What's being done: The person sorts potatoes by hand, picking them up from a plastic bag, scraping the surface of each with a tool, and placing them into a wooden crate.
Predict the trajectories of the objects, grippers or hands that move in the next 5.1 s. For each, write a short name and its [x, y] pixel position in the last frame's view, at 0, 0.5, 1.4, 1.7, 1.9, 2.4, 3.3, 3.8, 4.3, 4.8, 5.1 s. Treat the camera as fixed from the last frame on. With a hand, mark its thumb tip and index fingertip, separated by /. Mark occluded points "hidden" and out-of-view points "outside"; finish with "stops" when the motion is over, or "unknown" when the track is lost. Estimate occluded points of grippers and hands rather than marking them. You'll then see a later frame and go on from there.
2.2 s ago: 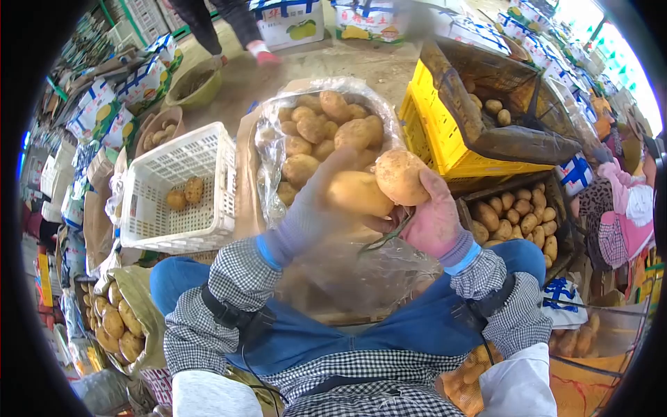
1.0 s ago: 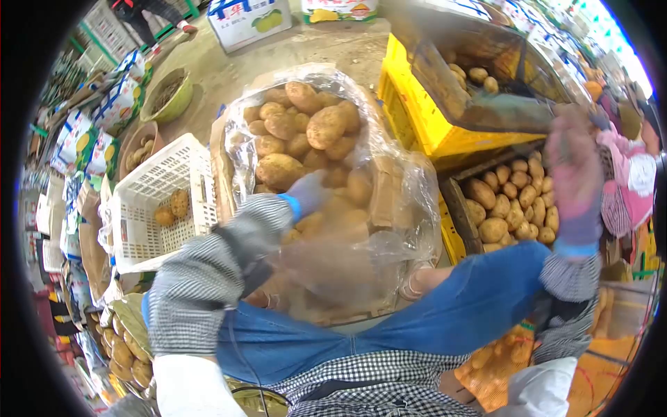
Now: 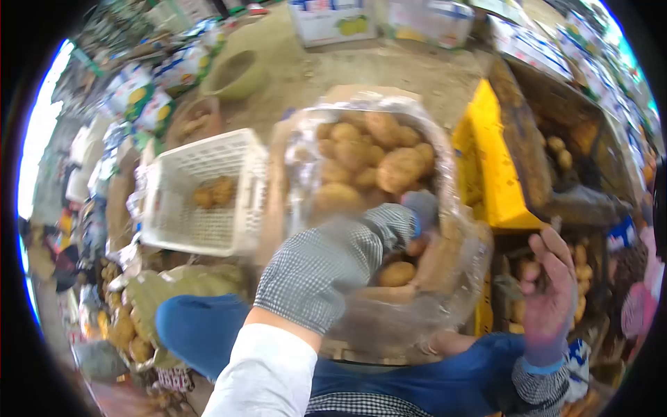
small metal scraper with green cord: [549, 242] [527, 231] [519, 230] [519, 213] [520, 208] [525, 212] [444, 250] [394, 267] [403, 271] stops
small brown potato: [417, 198] [185, 120] hidden hidden hidden hidden hidden hidden hidden hidden hidden
small brown potato: hidden hidden [379, 157] [252, 125] [170, 101] hidden hidden hidden hidden hidden hidden
large oval golden potato: [351, 154] [351, 154] [351, 154] [351, 154] [351, 154] [376, 152] [402, 271] [383, 276] [385, 280] [380, 284] [379, 286]
left hand: [431, 219]/[429, 211] [176, 111]/[194, 110] [379, 160]/[382, 146] [262, 122]/[263, 112] [175, 103]/[181, 100] [374, 159]/[380, 144] [390, 289]/[404, 271] [392, 295]/[388, 263] [385, 304]/[382, 262] [373, 296]/[395, 279] [370, 294]/[394, 276]
right hand: [558, 256]/[550, 232] [541, 232]/[534, 209] [530, 230]/[519, 211] [527, 232]/[516, 213] [523, 228]/[515, 210] [523, 235]/[513, 216] [406, 310]/[399, 282] [405, 296]/[397, 263] [403, 298]/[404, 266] [392, 311]/[384, 281] [391, 311]/[387, 277]

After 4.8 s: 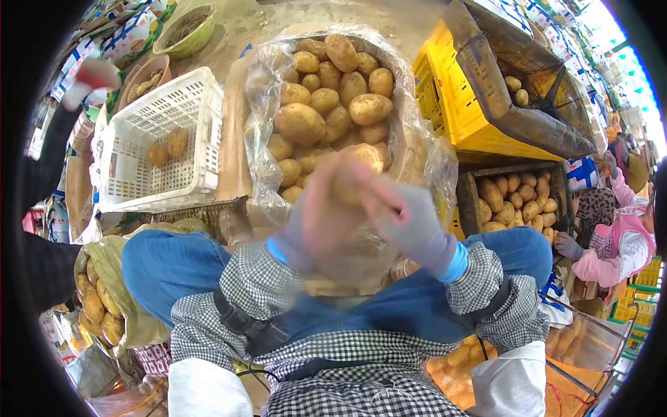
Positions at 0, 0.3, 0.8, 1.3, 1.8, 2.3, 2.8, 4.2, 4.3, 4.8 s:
small metal scraper with green cord: [381, 149] [381, 149] [382, 149] [379, 155] [376, 161] [377, 163] [373, 169] hidden hidden hidden
large oval golden potato: [356, 171] [355, 171] [353, 186] [349, 190] [360, 189] [374, 193] [383, 192] [322, 197] [320, 202] [323, 204]
left hand: [354, 174]/[373, 161] [349, 173]/[371, 156] [338, 177]/[353, 160] [362, 205]/[350, 160] [357, 179]/[358, 159] [345, 174]/[350, 155] [348, 178]/[349, 156] [341, 185]/[350, 170] [342, 186]/[354, 172] [339, 184]/[344, 168]
right hand: [374, 196]/[361, 164] [373, 196]/[364, 159] [389, 176]/[382, 144] [371, 199]/[362, 172] [385, 185]/[378, 157] [384, 192]/[374, 164] [383, 194]/[375, 170] [355, 222]/[338, 193] [356, 218]/[341, 186] [361, 209]/[352, 180]

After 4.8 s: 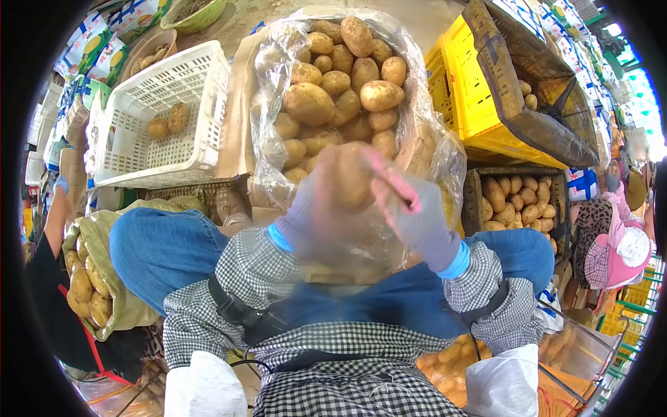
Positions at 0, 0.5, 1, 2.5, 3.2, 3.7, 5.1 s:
large oval golden potato: [351, 177] [350, 180] [350, 182] [346, 177] [345, 176] [346, 166] [396, 158]
left hand: [352, 165]/[357, 149] [344, 163]/[364, 153] [364, 201]/[356, 149] [348, 195]/[340, 155] [351, 197]/[340, 153] [350, 192]/[343, 154] [372, 166]/[376, 135]
right hand: [374, 193]/[366, 162] [373, 193]/[364, 158] [377, 192]/[367, 160] [366, 204]/[353, 172] [374, 192]/[366, 154] [378, 190]/[380, 151] [418, 168]/[391, 159]

